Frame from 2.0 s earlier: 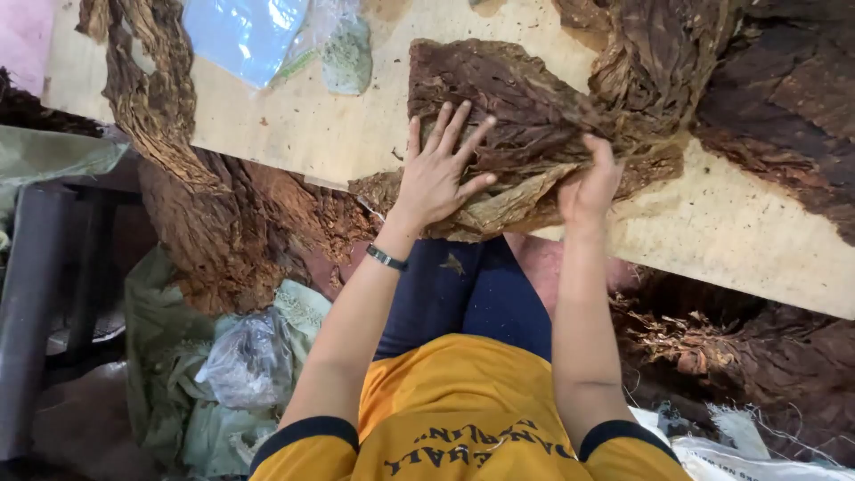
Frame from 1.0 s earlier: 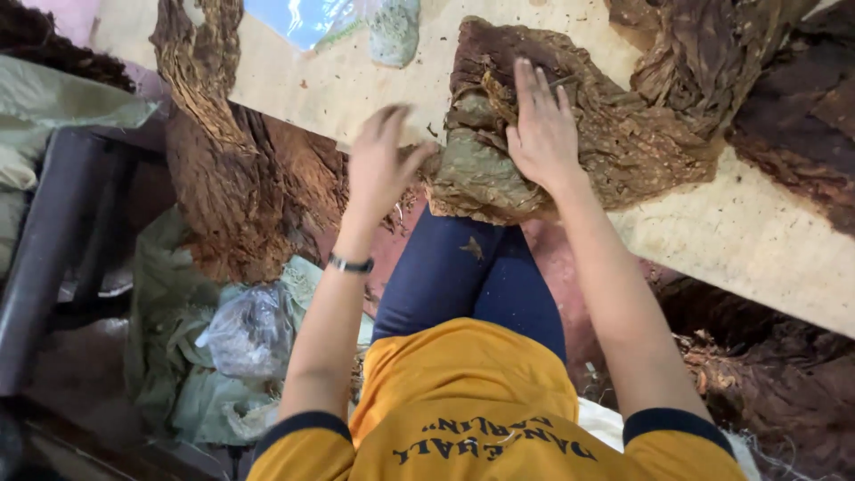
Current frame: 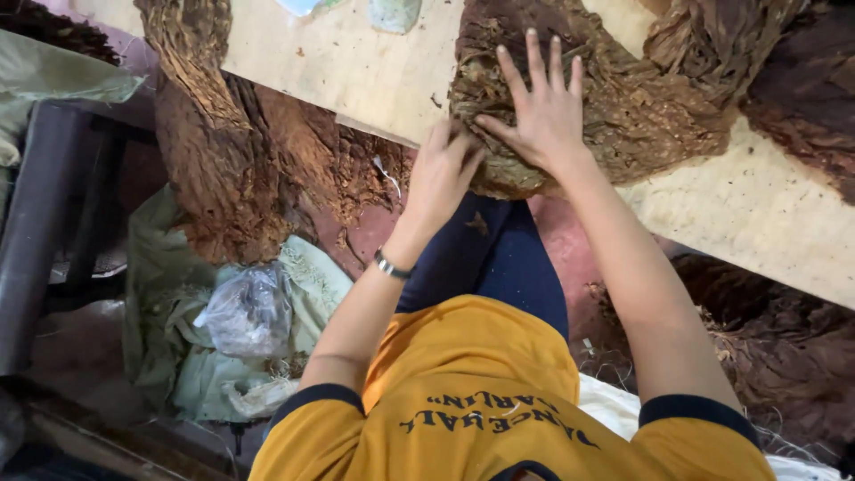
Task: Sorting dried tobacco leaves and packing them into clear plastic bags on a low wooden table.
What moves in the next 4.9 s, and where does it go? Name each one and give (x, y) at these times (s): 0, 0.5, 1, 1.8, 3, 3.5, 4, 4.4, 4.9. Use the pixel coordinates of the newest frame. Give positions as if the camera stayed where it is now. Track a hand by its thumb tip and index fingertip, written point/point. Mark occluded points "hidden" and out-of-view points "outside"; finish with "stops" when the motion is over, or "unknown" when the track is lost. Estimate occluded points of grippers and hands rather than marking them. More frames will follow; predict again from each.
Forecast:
brown tobacco leaf bundle: (524, 94) (533, 96) (537, 100) (529, 106) (524, 109) (524, 65) (522, 66) (510, 80) (512, 88)
left hand: (480, 156)/(476, 147) (542, 121)/(542, 66) (535, 126)/(541, 79) (480, 109)/(493, 91) (506, 148)/(563, 98) (486, 116)/(482, 81) (482, 74)/(461, 68) (549, 170)/(550, 92) (514, 120)/(515, 77)
right hand: (475, 118)/(500, 47) (525, 137)/(530, 72) (601, 136)/(654, 125) (526, 171)/(526, 124) (533, 195)/(529, 174) (550, 91)/(550, 91) (547, 99)/(567, 78) (554, 108)/(581, 68) (469, 53)/(472, 14)

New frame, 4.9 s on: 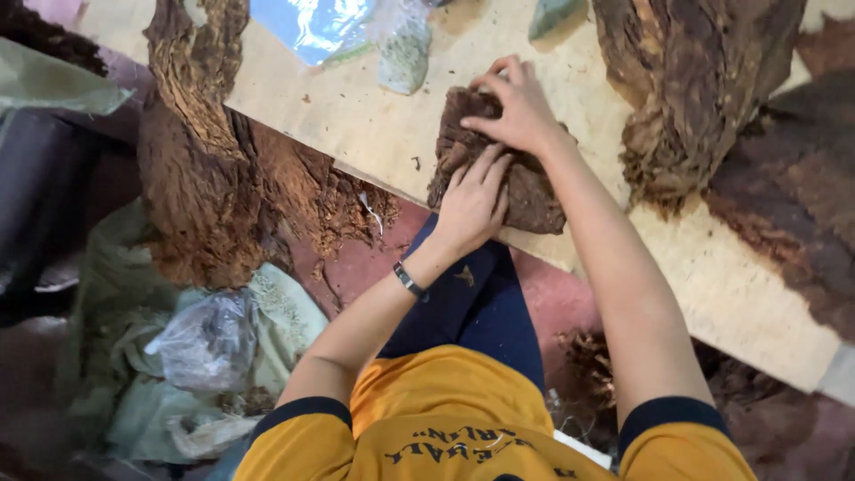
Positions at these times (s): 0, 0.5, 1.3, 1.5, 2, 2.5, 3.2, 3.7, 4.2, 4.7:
brown tobacco leaf bundle: (505, 160) (505, 165) (514, 182) (512, 180) (513, 173) (524, 159) (509, 160) (515, 146) (530, 159) (557, 134)
left hand: (506, 192)/(510, 154) (510, 195)/(499, 141) (486, 177)/(485, 144) (477, 178)/(482, 166) (488, 242)/(492, 160) (476, 148)/(463, 139) (498, 145)/(504, 105) (502, 129)/(487, 89) (506, 130)/(483, 124) (528, 89)/(522, 93)
right hand: (467, 123)/(473, 89) (509, 123)/(501, 106) (545, 161)/(542, 147) (510, 224)/(567, 236) (542, 210)/(541, 199) (571, 154)/(579, 156) (497, 161)/(494, 109) (517, 141)/(554, 93) (510, 145)/(517, 116) (528, 96)/(548, 113)

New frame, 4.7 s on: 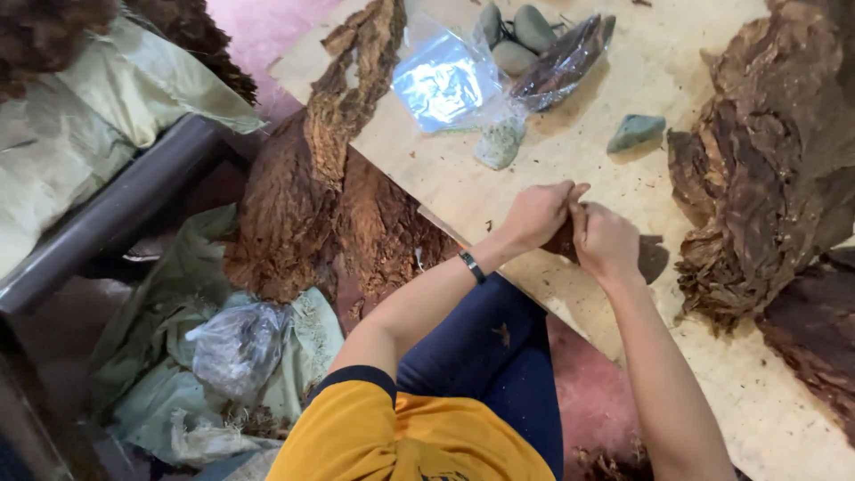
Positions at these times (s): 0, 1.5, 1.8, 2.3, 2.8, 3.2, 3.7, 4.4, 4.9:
brown tobacco leaf bundle: (588, 243) (604, 237) (602, 238) (612, 235) (667, 288) (677, 337) (679, 330) (695, 361) (687, 372)
clear plastic bag: hidden hidden (433, 67) (588, 9) (657, 228) (649, 262) (626, 267) (560, 285) (547, 299)
left hand: (571, 199)/(565, 201) (389, 54)/(383, 55) (401, 37)/(404, 38) outside (728, 228)/(733, 180) (725, 216)/(717, 214) (700, 269)/(694, 262) (647, 266)/(635, 254) (621, 286)/(609, 278)
right hand: (570, 205)/(584, 225) (606, 193)/(599, 231) (601, 197)/(599, 223) (607, 194)/(611, 186) (705, 232)/(668, 225) (694, 295)/(683, 274) (697, 291)/(686, 281) (669, 308)/(672, 299) (666, 318)/(674, 313)

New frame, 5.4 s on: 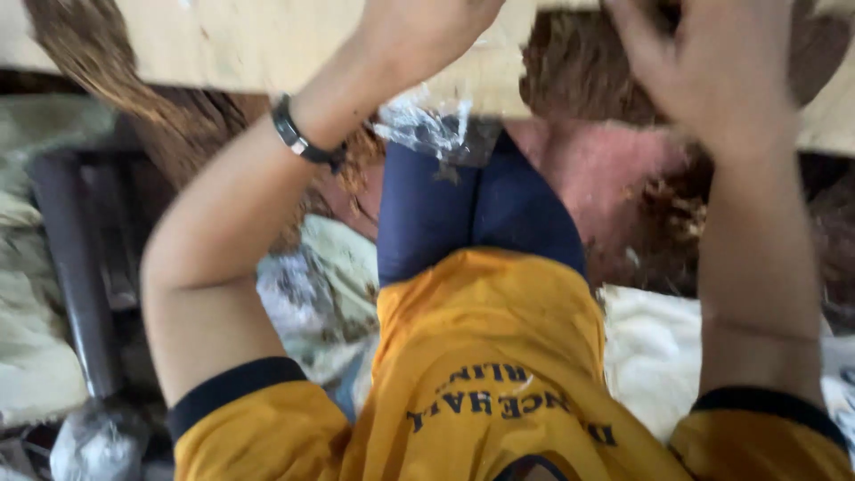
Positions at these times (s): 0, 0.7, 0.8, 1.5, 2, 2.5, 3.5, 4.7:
brown tobacco leaf bundle: (661, 64) (541, 68) (536, 60) (554, 61) (572, 100) (542, 101) (459, 5) (459, 5)
clear plastic bag: (448, 107) outside outside outside outside (504, 16) outside outside
left hand: (506, 40)/(486, 63) outside outside outside outside (442, 51)/(443, 55) outside outside
right hand: (619, 4)/(661, 11) outside outside outside/(540, 4) (563, 26)/(555, 34) (537, 36)/(539, 30) outside outside

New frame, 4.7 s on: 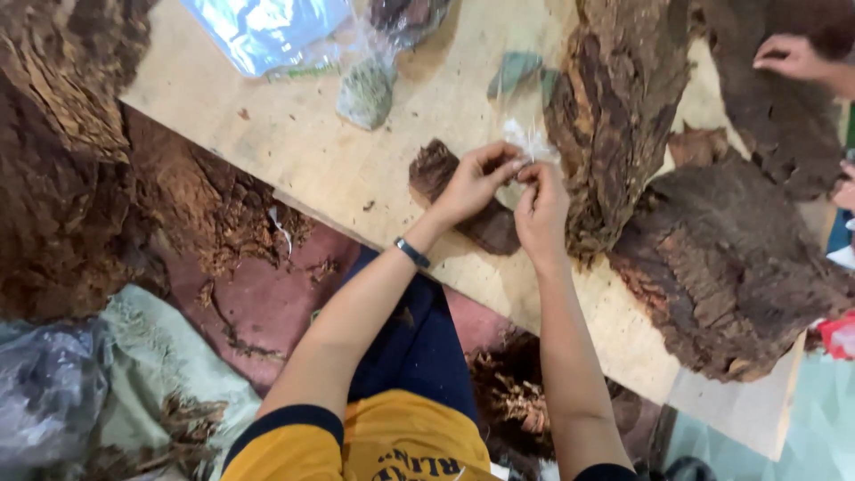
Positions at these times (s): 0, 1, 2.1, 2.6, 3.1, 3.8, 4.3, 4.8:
brown tobacco leaf bundle: (465, 198) (465, 198) (465, 198) (465, 198) (465, 198) (449, 236) (428, 210) (427, 230)
clear plastic bag: (528, 107) (589, 161) (555, 211) (569, 223) (610, 194) (615, 60) (667, 156) (618, 222)
left hand: (523, 163)/(529, 153) (523, 247)/(527, 244) (487, 143)/(493, 146) (504, 169)/(512, 162) (498, 165)/(510, 156) (471, 250)/(467, 204) (458, 216)/(495, 147) (456, 248)/(500, 183)
right hand: (532, 181)/(518, 177) (625, 99)/(637, 82) (663, 292)/(662, 268) (641, 258)/(645, 256) (531, 182)/(529, 183) (549, 129)/(554, 130) (591, 163)/(598, 165) (623, 180)/(602, 187)

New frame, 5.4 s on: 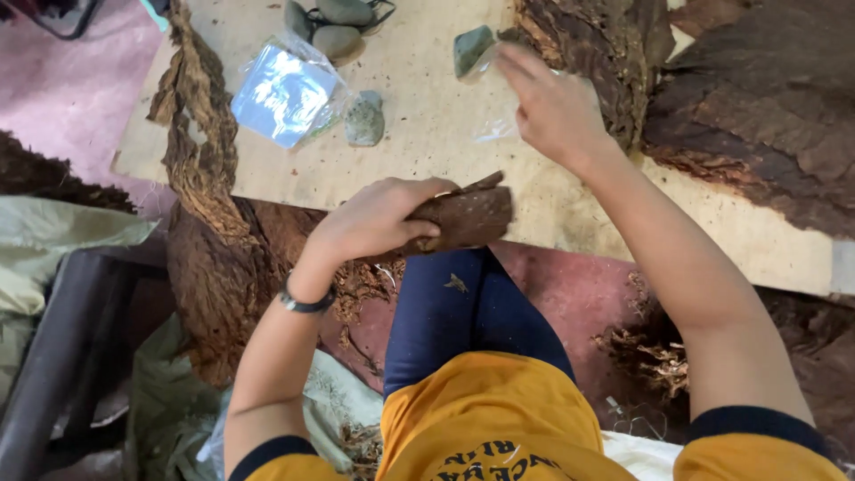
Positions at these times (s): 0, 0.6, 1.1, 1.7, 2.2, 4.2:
brown tobacco leaf bundle: (434, 220) (419, 171) (427, 217) (435, 184) (427, 182) hidden
clear plastic bag: (541, 100) (544, 100) (555, 129) (437, 177) (419, 207) hidden
left hand: (427, 233)/(447, 175) (441, 171)/(437, 145) (416, 217)/(408, 210) (421, 212)/(421, 200) (425, 236)/(423, 203) (479, 174)/(476, 144)
right hand: (530, 101)/(495, 61) (480, 157)/(446, 132) (471, 174)/(448, 160) (436, 268)/(381, 241) (478, 206)/(489, 175) (443, 347)/(408, 319)

